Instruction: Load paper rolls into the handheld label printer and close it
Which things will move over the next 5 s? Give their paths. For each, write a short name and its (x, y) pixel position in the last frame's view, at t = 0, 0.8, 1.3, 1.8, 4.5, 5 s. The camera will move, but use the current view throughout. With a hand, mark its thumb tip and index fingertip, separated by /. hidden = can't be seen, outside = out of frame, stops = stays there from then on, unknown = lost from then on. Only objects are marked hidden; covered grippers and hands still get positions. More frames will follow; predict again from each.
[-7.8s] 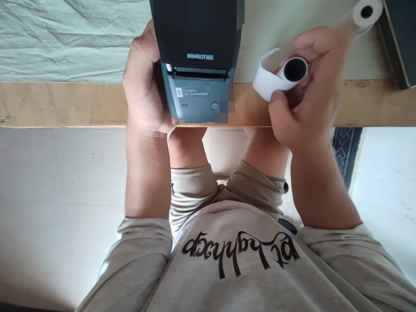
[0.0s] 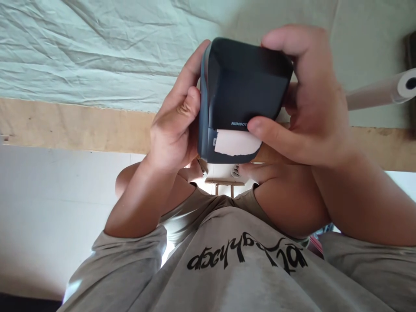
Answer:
dark handheld label printer: (239, 100) (242, 109) (239, 113) (241, 118) (251, 110) (258, 94)
thin paper roll with wide black core: hidden (247, 117) (250, 109) (378, 75) (309, 88) (309, 88)
white paper roll with narrow core: (380, 92) (380, 92) (380, 92) hidden (380, 93) (368, 95)
left hand: (194, 68)/(226, 57) (220, 105)/(247, 68) (223, 101)/(253, 63) unknown

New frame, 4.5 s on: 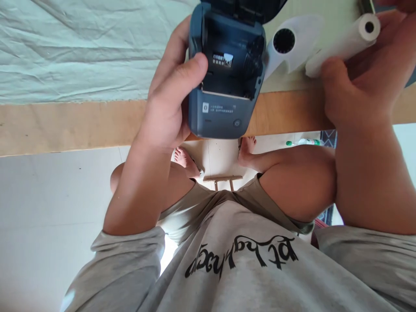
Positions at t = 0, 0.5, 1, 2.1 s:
dark handheld label printer: (228, 71) (229, 47) (222, 69) (224, 81)
left hand: (201, 57)/(226, 25) (212, 33)/(221, 16) (191, 57)/(206, 25) (216, 119)/(188, 22)
right hand: (321, 73)/outside (301, 78)/outside (253, 71)/(266, 31) (286, 45)/outside

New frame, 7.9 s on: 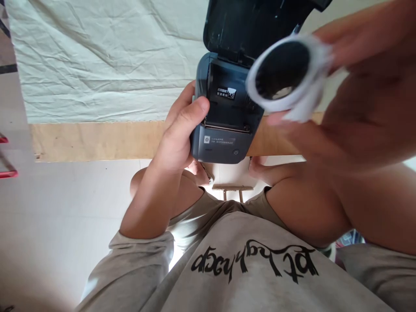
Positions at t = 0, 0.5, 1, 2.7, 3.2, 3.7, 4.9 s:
dark handheld label printer: hidden (219, 100) (227, 99) (229, 107) (229, 107) (229, 109) (233, 100)
thin paper roll with wide black core: hidden (228, 108) (230, 117) hidden hidden hidden (232, 110)

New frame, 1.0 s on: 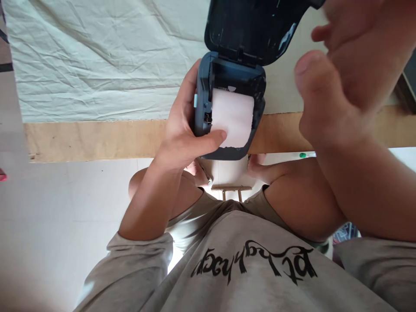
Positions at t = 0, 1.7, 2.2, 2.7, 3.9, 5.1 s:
dark handheld label printer: (231, 97) (232, 104) (233, 104) (232, 105) (237, 97) (233, 97)
thin paper roll with wide black core: (233, 114) hidden hidden hidden (234, 109) (287, 85)
left hand: (221, 134)/(214, 68) (191, 80)/(216, 69) (198, 81)/(220, 94) (189, 78)/(213, 84) (221, 90)/(227, 66) (206, 81)/(226, 72)

